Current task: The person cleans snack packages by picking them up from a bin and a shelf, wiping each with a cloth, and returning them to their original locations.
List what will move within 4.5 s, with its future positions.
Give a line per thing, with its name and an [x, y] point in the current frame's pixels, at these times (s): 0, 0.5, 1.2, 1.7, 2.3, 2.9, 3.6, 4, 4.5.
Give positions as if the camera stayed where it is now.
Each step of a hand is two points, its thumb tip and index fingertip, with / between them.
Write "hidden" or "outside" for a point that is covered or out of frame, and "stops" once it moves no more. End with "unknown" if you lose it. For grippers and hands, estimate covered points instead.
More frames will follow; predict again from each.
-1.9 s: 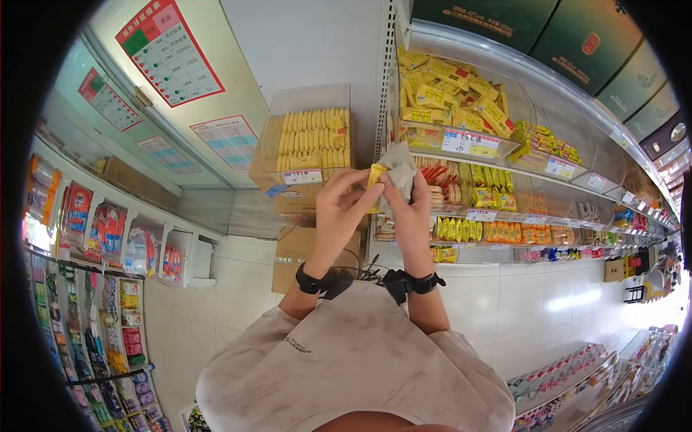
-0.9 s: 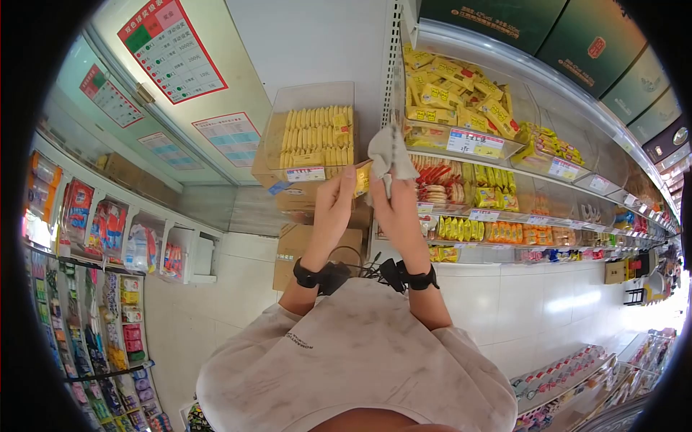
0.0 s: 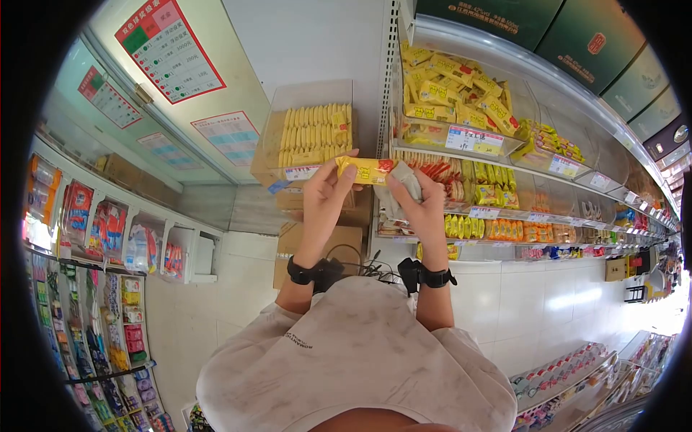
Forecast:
gray cleaning cloth: [404, 179] [399, 186] [439, 181] [433, 169] [462, 181] [458, 190] [467, 180] [482, 192] [438, 210]
yellow snack packet: [365, 171] [367, 173] [367, 172] [395, 193] [413, 193] [436, 166] [456, 124] [475, 101] [475, 101]
left hand: [352, 167]/[354, 152] [357, 167]/[354, 149] [366, 183]/[345, 156] [400, 203]/[400, 182] [423, 209]/[426, 182] [428, 195]/[434, 165] [453, 159]/[460, 131] [481, 126]/[487, 100] [434, 231]/[447, 194]
right hand: [391, 182]/[393, 179] [397, 178]/[390, 178] [444, 184]/[437, 174] [424, 189]/[424, 177] [447, 201]/[452, 188] [446, 180]/[443, 177] [462, 176]/[459, 170] [488, 185]/[500, 176] [449, 230]/[446, 206]

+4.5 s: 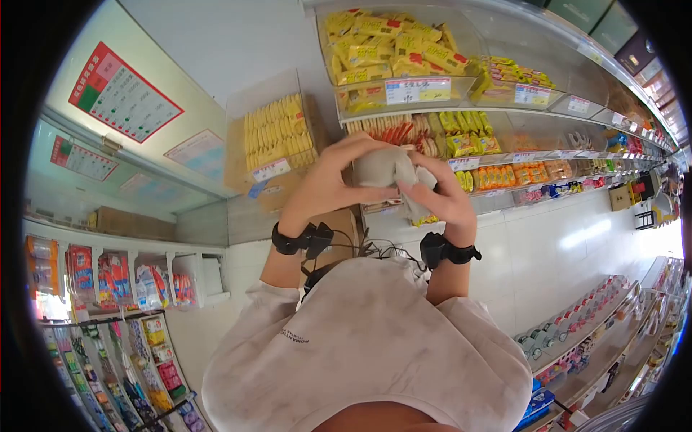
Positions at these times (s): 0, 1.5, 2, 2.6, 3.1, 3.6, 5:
gray cleaning cloth: [387, 171] [351, 151] [354, 164] [369, 174] [360, 162] [332, 169] [354, 184]
left hand: [390, 194]/[394, 151] [307, 159]/[303, 156] [318, 175]/[313, 139] [323, 189]/[319, 153] [292, 170]/[293, 146] [274, 179]/[282, 161] [320, 163]/[319, 145]
right hand: [404, 188]/[396, 164] [394, 153]/[397, 149] [401, 144]/[411, 115] [420, 148]/[445, 103] [419, 167]/[426, 122] [417, 196]/[389, 172] [362, 177]/[364, 161]

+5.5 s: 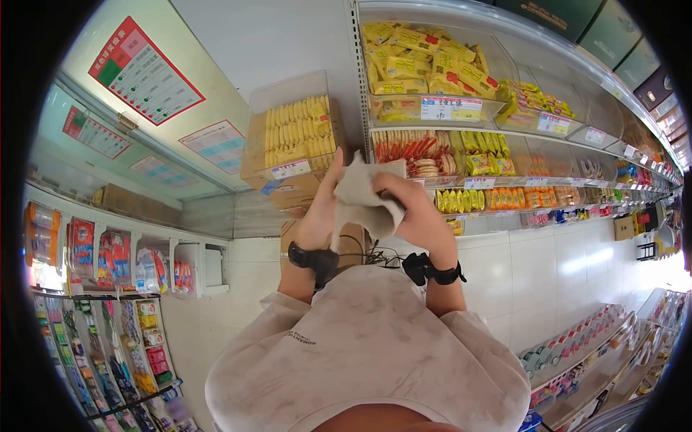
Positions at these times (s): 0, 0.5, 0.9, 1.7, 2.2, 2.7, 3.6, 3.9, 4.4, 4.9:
gray cleaning cloth: [365, 195] [362, 180] [372, 166] [382, 174] [353, 171] [385, 156] [362, 157] [376, 149] [366, 160] [364, 158]
yellow snack packet: hidden hidden hidden [285, 140] [322, 172] [321, 161] [344, 152] [359, 153] [356, 150] [353, 146]
left hand: [338, 161]/[370, 162] [347, 178]/[357, 159] [308, 140]/[309, 139] [294, 140]/[292, 137] [303, 167]/[307, 149] [306, 159]/[307, 141] [342, 170]/[334, 154] [358, 175]/[349, 151] [359, 185]/[356, 157] [341, 174]/[340, 151]
right hand: [375, 214]/[369, 189] [367, 177]/[376, 154] [383, 168]/[383, 161] [397, 168]/[393, 165] [348, 169]/[346, 163] [381, 164]/[388, 151] [362, 160]/[357, 155] [381, 158]/[372, 146] [378, 153]/[370, 140] [365, 164]/[361, 148]

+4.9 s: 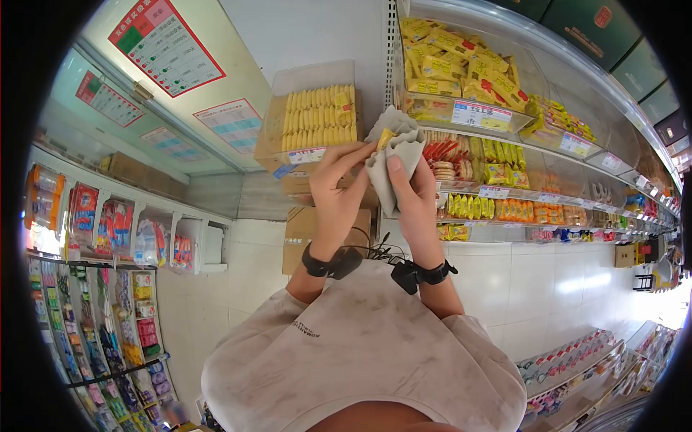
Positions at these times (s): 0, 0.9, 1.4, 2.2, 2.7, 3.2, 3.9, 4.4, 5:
gray cleaning cloth: [394, 153] [385, 177] [387, 165] [395, 157] [447, 153] [447, 151] [451, 163] [475, 164] [445, 171]
yellow snack packet: [384, 140] [368, 140] [351, 142] [371, 144] [422, 166] [407, 159] [412, 157] [443, 168] [428, 143]
left hand: [368, 167]/[371, 144] [360, 154]/[350, 136] [341, 144]/[337, 137] [370, 158]/[359, 139] [397, 180]/[411, 159] [393, 172]/[390, 152] [401, 160]/[397, 142] [432, 187]/[428, 165] [419, 170]/[409, 153]
right hand: [394, 160]/[390, 143] [376, 171]/[374, 164] [389, 159]/[384, 154] [382, 161]/[378, 154] [466, 151]/[446, 139] [442, 157]/[438, 151] [444, 162]/[438, 153] [464, 161]/[455, 153] [436, 162]/[427, 165]

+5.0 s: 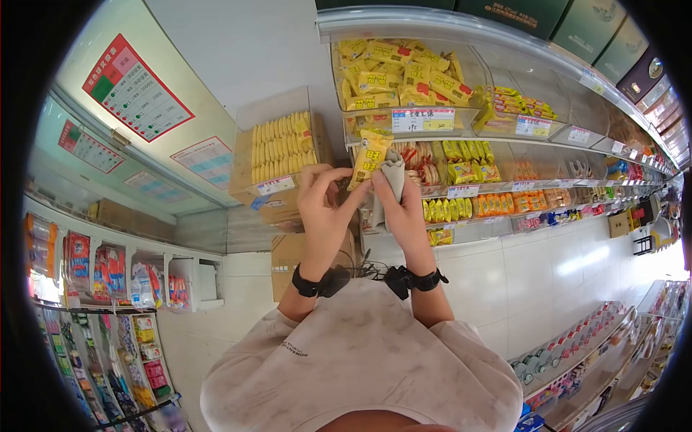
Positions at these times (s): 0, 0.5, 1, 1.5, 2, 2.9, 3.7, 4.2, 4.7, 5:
gray cleaning cloth: [389, 181] [414, 177] [399, 187] [414, 186] [406, 186] [393, 196] [339, 201] [331, 198] [344, 196] [343, 177]
yellow snack packet: [369, 158] [378, 161] [351, 128] [357, 87] hidden hidden hidden hidden hidden hidden
yellow snack packet: hidden hidden hidden hidden hidden [300, 123] [330, 156] [301, 187] [311, 190] [302, 178]
left hand: [364, 185]/[350, 171] [379, 197]/[376, 163] [359, 164]/[353, 131] [365, 91]/[367, 74] [386, 103]/[378, 76] [313, 139]/[310, 125] [324, 193]/[320, 167] [294, 182]/[292, 169] [295, 180]/[303, 173] [292, 176]/[285, 168]
right hand: [378, 175]/[373, 179] [399, 167]/[397, 161] [399, 185]/[398, 166] [413, 180]/[413, 167] [408, 179]/[407, 170] [393, 190]/[391, 184] [334, 172]/[327, 178] [315, 198]/[314, 190] [324, 199]/[321, 187] [350, 166]/[339, 166]

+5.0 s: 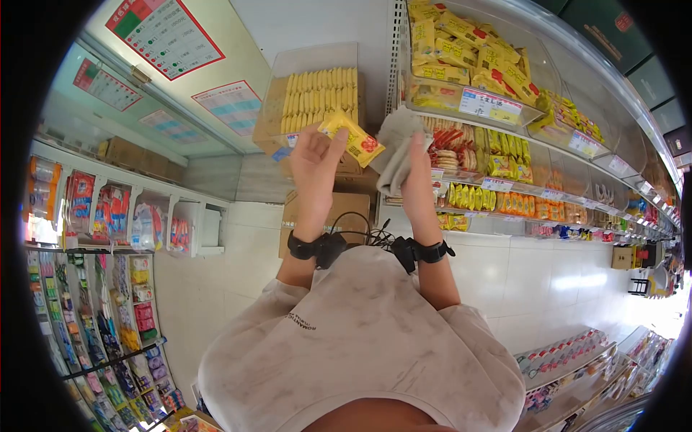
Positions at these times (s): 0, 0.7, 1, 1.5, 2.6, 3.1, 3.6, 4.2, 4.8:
gray cleaning cloth: [398, 146] [379, 162] [399, 141] [411, 150] [419, 158] [396, 143] [405, 159] [420, 153] [423, 152]
yellow snack packet: [351, 137] [352, 138] [359, 140] [385, 148] [397, 147] [382, 134] [378, 148] [381, 143] [391, 124]
left hand: [342, 132]/[333, 122] [338, 127]/[340, 121] [353, 137]/[341, 121] [381, 152]/[375, 133] [382, 152]/[379, 139] [380, 154]/[377, 127] [370, 144]/[371, 125] [359, 139]/[358, 134] [367, 140]/[361, 126]
right hand: [409, 135]/[394, 132] [365, 163]/[371, 148] [403, 140]/[400, 127] [403, 138]/[398, 130] [420, 136]/[412, 130] [397, 144]/[391, 128] [392, 154]/[389, 148] [413, 143]/[406, 143] [453, 134]/[428, 122]

